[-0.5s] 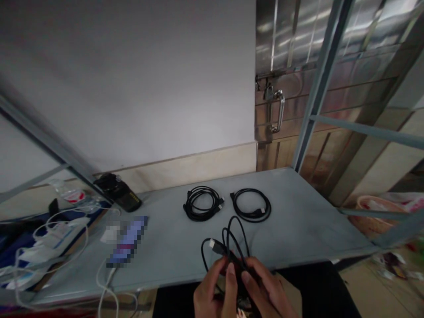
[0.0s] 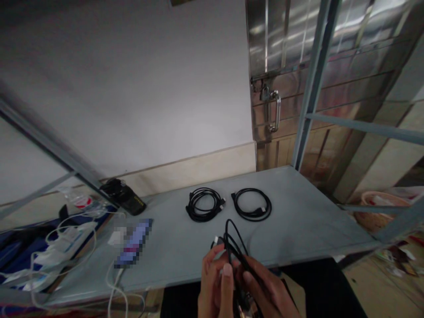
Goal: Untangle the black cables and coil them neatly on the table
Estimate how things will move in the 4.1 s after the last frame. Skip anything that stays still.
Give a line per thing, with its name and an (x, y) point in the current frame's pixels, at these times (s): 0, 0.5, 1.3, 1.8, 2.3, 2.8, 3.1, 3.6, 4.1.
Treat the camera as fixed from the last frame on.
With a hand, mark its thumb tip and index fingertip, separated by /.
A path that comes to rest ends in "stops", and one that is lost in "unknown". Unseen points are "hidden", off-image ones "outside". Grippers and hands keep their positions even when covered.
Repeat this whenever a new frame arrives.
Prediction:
black cable: (232, 252) (242, 260) (219, 260) (205, 260) (203, 260) (209, 203) (205, 201) stops
left hand: (226, 272)/(235, 259) (230, 279)/(226, 268) unknown

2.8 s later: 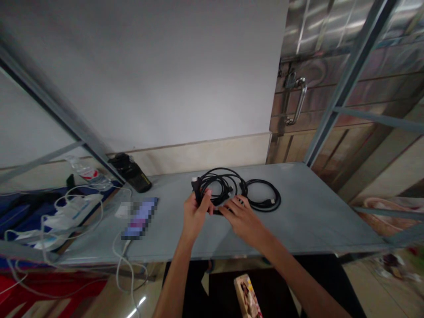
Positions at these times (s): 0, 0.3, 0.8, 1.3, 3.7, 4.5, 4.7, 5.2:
black cable: (262, 195) (262, 195) (262, 195) (259, 194) (279, 221) (239, 244) (237, 243) (217, 185)
left hand: (210, 191)/(211, 195) (203, 187)/(201, 183) (223, 201)/(219, 199) (221, 200)/(218, 198) (228, 261)/(224, 258) (219, 256)/(218, 233) (225, 252)/(233, 257) (225, 204)/(212, 204)
right hand: (228, 214)/(217, 211) (221, 200)/(217, 198) (225, 198)/(221, 193) (249, 204)/(251, 193) (357, 231)/(333, 231) (228, 278)/(241, 271) (229, 264)/(244, 261) (221, 203)/(228, 200)

